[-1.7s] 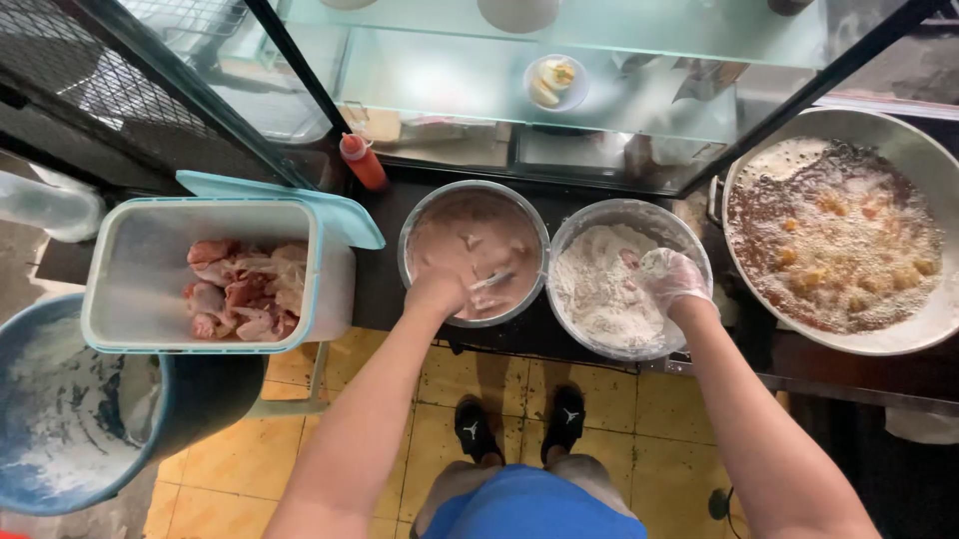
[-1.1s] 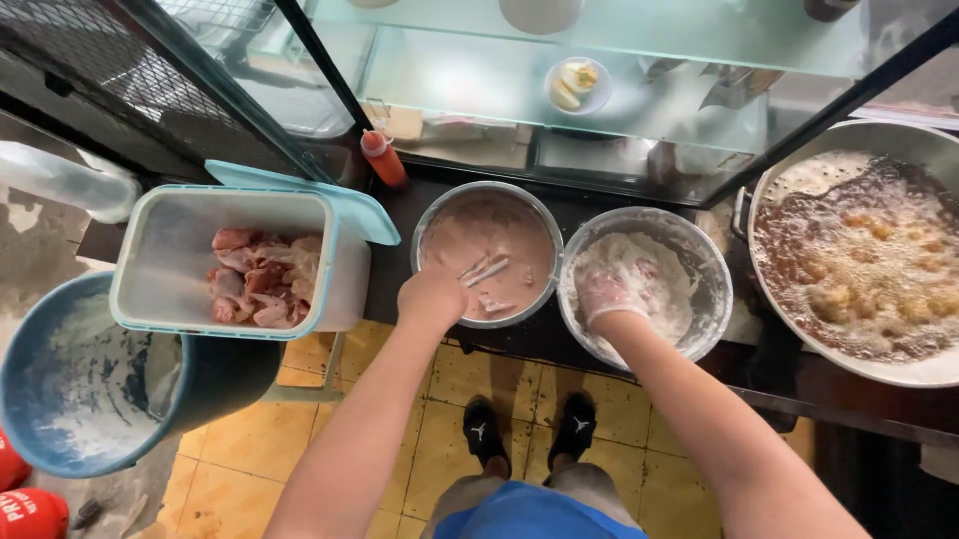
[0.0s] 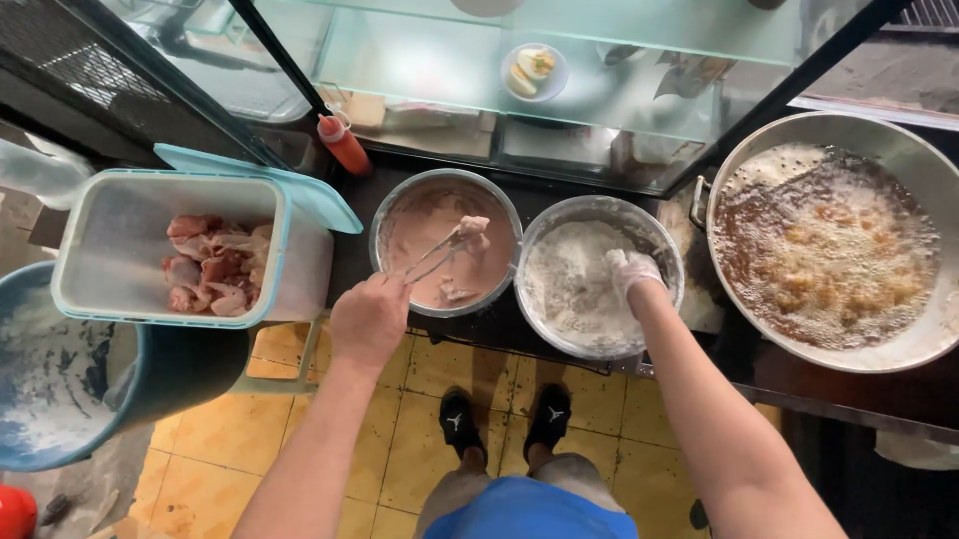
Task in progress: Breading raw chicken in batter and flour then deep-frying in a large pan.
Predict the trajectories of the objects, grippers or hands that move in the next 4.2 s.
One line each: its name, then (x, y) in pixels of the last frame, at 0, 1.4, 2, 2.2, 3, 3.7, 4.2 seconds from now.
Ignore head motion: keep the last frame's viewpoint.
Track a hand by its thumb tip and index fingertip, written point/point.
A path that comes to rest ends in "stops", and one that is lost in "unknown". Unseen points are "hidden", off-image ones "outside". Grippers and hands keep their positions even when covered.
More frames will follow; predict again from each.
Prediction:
left hand: (410, 286)/(398, 290) (403, 284)/(397, 280) (402, 287)/(392, 287) (403, 287)/(393, 288) (404, 284)/(398, 276) (400, 276)/(394, 272) (396, 272)/(388, 272)
right hand: (611, 250)/(616, 259) (604, 270)/(607, 249) (553, 294)/(541, 262) (558, 297)/(558, 280) (594, 310)/(575, 301) (643, 252)/(651, 251) (609, 283)/(622, 248)

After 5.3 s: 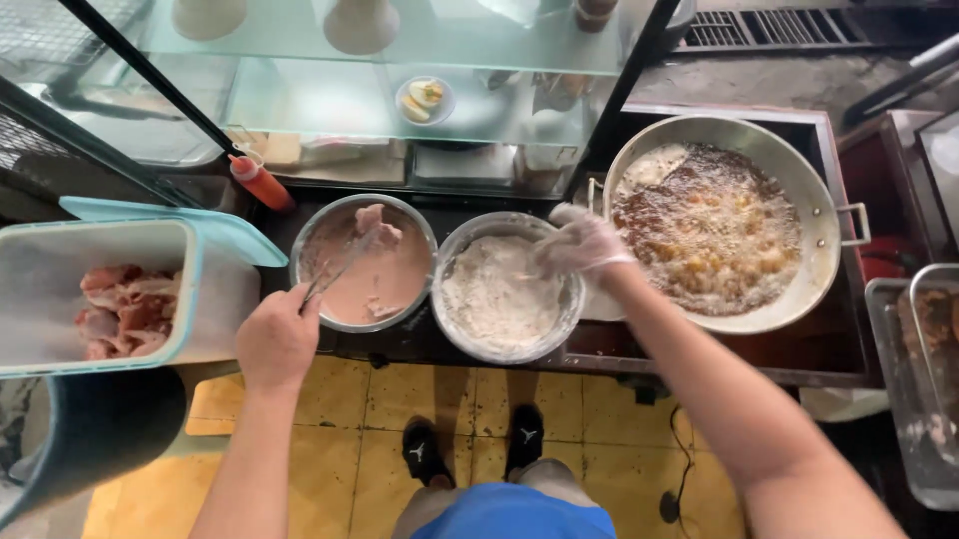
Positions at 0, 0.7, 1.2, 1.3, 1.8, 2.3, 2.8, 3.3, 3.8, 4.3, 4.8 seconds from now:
metal tongs: (333, 269) (323, 289) (320, 273) (321, 274) (322, 283) (487, 290) (357, 331) (379, 309) (358, 306) (372, 292) (345, 303)
floured chicken piece: (554, 240) (662, 178) hidden hidden hidden hidden hidden hidden hidden hidden hidden
battered chicken piece: (376, 228) (358, 239) (355, 232) (355, 238) (350, 253) (523, 287) (530, 269) (546, 304) hidden hidden hidden
left hand: (318, 297)/(310, 289) (309, 326)/(299, 322) (301, 312)/(291, 310) (301, 313)/(291, 312) (303, 316)/(295, 318) (463, 308)/(457, 310) (352, 354)/(337, 368) (358, 315)/(358, 321) (334, 303)/(334, 302) (361, 286)/(365, 282) (314, 316)/(313, 321)
right hand: (549, 222)/(548, 217) (655, 194)/(656, 175) (586, 203)/(585, 197) (554, 221)/(550, 224) (529, 291)/(529, 265) (536, 257)/(523, 244) (487, 305)/(466, 277) (530, 273)/(531, 267) (545, 274)/(543, 269) (551, 278)/(552, 266) (529, 267)/(532, 256)

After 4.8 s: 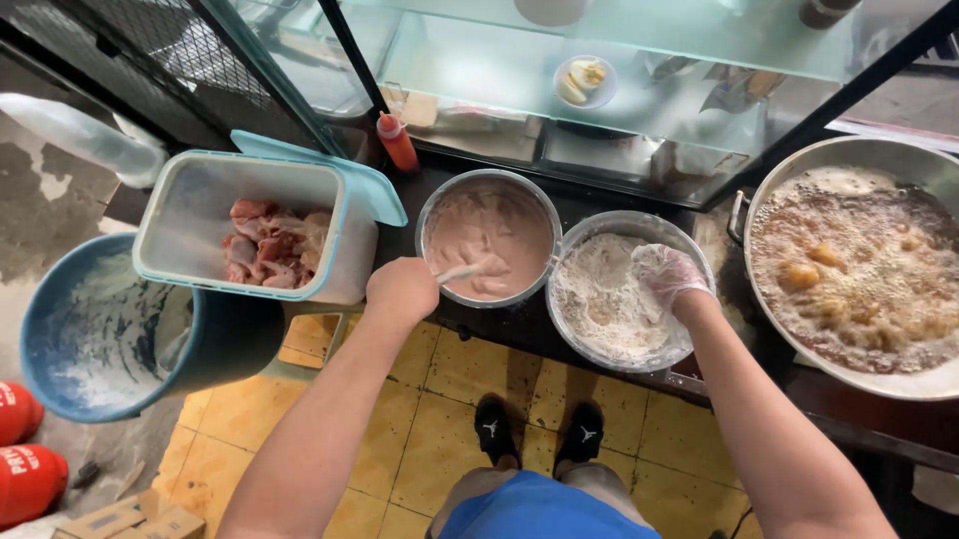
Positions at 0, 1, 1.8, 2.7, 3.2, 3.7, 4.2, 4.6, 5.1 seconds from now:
metal tongs: (454, 273) (452, 246) (453, 242) (450, 241) (449, 240) (447, 238) (450, 238) (457, 238) (453, 255)
battered chicken piece: (491, 265) (480, 224) (492, 223) (489, 216) (489, 219) (489, 216) (494, 215) (503, 213) (491, 223)
left hand: (425, 280)/(420, 284) (429, 265)/(418, 271) (434, 265)/(423, 266) (433, 263)/(424, 262) (431, 264)/(422, 263) (430, 261)/(422, 259) (434, 260)/(426, 255) (442, 260)/(434, 259) (440, 278)/(428, 273)
right hand: (636, 271)/(640, 260) (582, 294)/(576, 273) (634, 257)/(629, 266) (614, 285)/(628, 287) (601, 288)/(596, 269) (615, 267)/(619, 272) (617, 279)/(622, 278) (647, 270)/(638, 265) (638, 269)/(626, 251)

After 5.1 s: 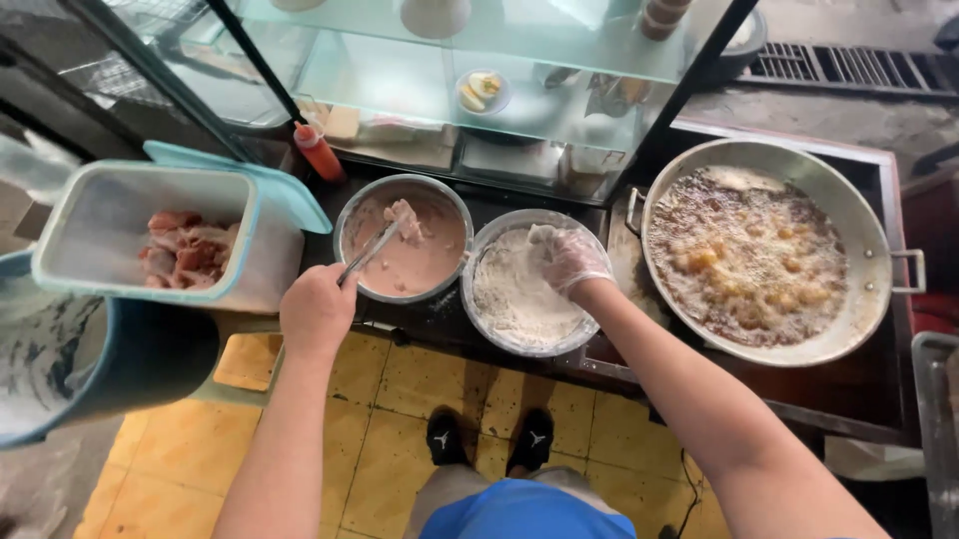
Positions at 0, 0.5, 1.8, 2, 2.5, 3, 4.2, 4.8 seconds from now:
metal tongs: (370, 250) (368, 253) (352, 249) (351, 247) (366, 251) (360, 257) (486, 251) (391, 259)
battered chicken piece: (544, 241) (548, 259) (773, 328) (784, 331) (784, 331) hidden hidden hidden
battered chicken piece: (405, 220) (401, 227) (385, 216) (382, 216) (399, 217) (392, 229) (528, 276) (539, 280)
left hand: (357, 271)/(346, 267) (351, 280)/(341, 280) (343, 280)/(327, 281) (340, 279)/(325, 280) (352, 279)/(340, 277) (345, 281)/(338, 280) (456, 269)/(452, 272) (369, 261)/(367, 266)
right hand: (546, 261)/(536, 245) (523, 264)/(522, 236) (739, 318)/(762, 312) (785, 315)/(805, 310) (633, 234)/(639, 225) (528, 278)/(533, 273) (534, 298)/(529, 281) (521, 306)/(507, 292)

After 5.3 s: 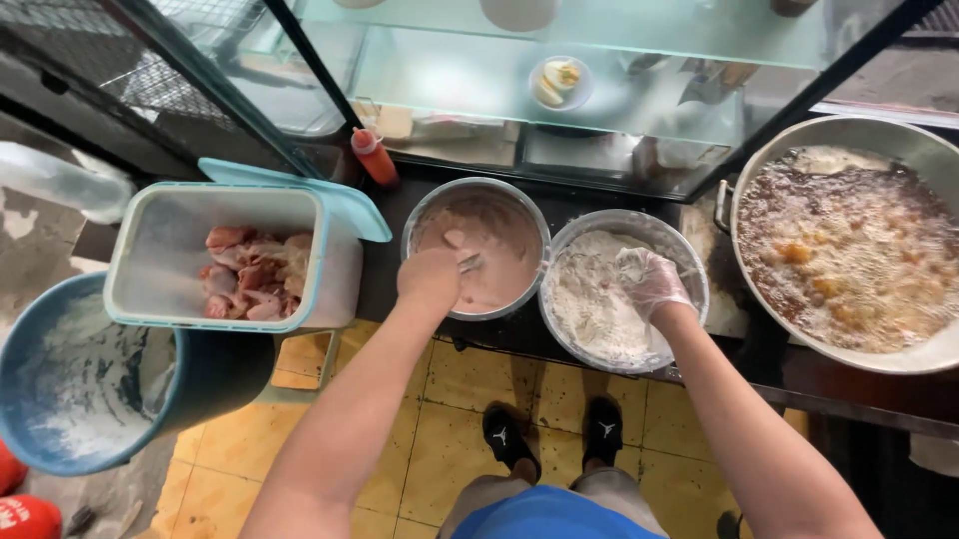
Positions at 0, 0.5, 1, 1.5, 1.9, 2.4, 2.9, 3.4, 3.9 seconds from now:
metal tongs: (466, 264) (492, 260) (481, 252) (457, 262) (471, 254) (456, 263) (461, 260) (461, 261) (451, 261)
small battered chicken piece: hidden hidden (501, 237) (475, 244) (491, 236) (481, 238) (491, 237) (493, 237) (485, 236)
left hand: (451, 284)/(445, 278) (477, 285)/(471, 282) (458, 273)/(456, 274) (444, 280)/(435, 282) (452, 282)/(449, 282) (437, 286)/(430, 293) (447, 286)/(435, 288) (447, 285)/(436, 287) (435, 285)/(424, 287)
right hand: (615, 278)/(617, 263) (608, 284)/(616, 266) (563, 306)/(561, 292) (601, 290)/(600, 276) (648, 272)/(643, 260) (619, 256)/(627, 252) (621, 286)/(622, 294) (591, 294)/(589, 299) (625, 254)/(625, 240)

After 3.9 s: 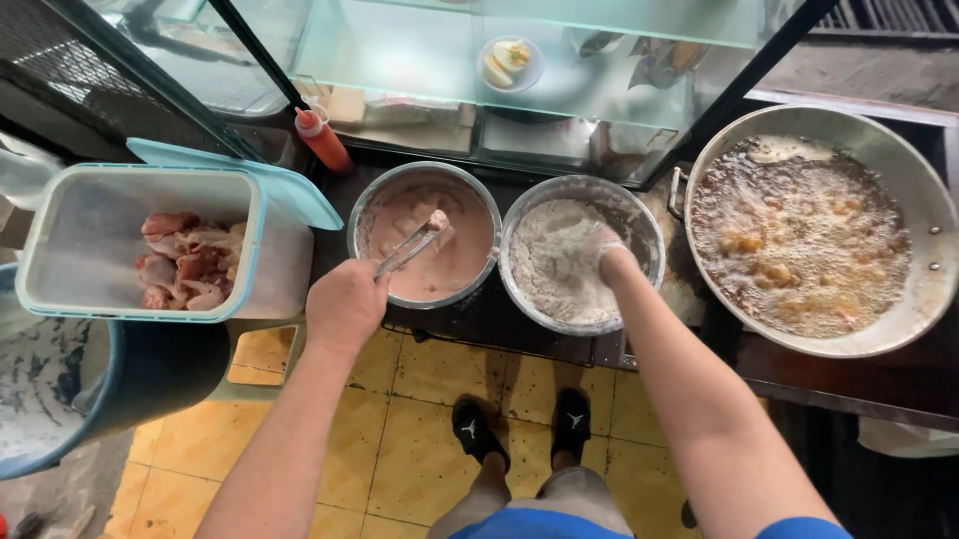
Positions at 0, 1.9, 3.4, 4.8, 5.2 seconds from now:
metal tongs: (405, 250) (396, 245) (388, 238) (370, 250) (392, 261)
battered chicken piece: hidden (567, 257) (593, 225) (738, 185) (759, 164)
small battered chicken piece: (439, 225) (434, 216) (430, 208) (401, 209) (423, 216)
left hand: (388, 275)/(377, 277) (380, 270)/(374, 265) (370, 265)/(360, 251) (365, 285)/(346, 289) (389, 292)/(371, 293)
right hand: (587, 246)/(588, 232) (585, 257)/(590, 255) (578, 248)/(591, 206) (744, 195)/(739, 168) (757, 168)/(783, 157)

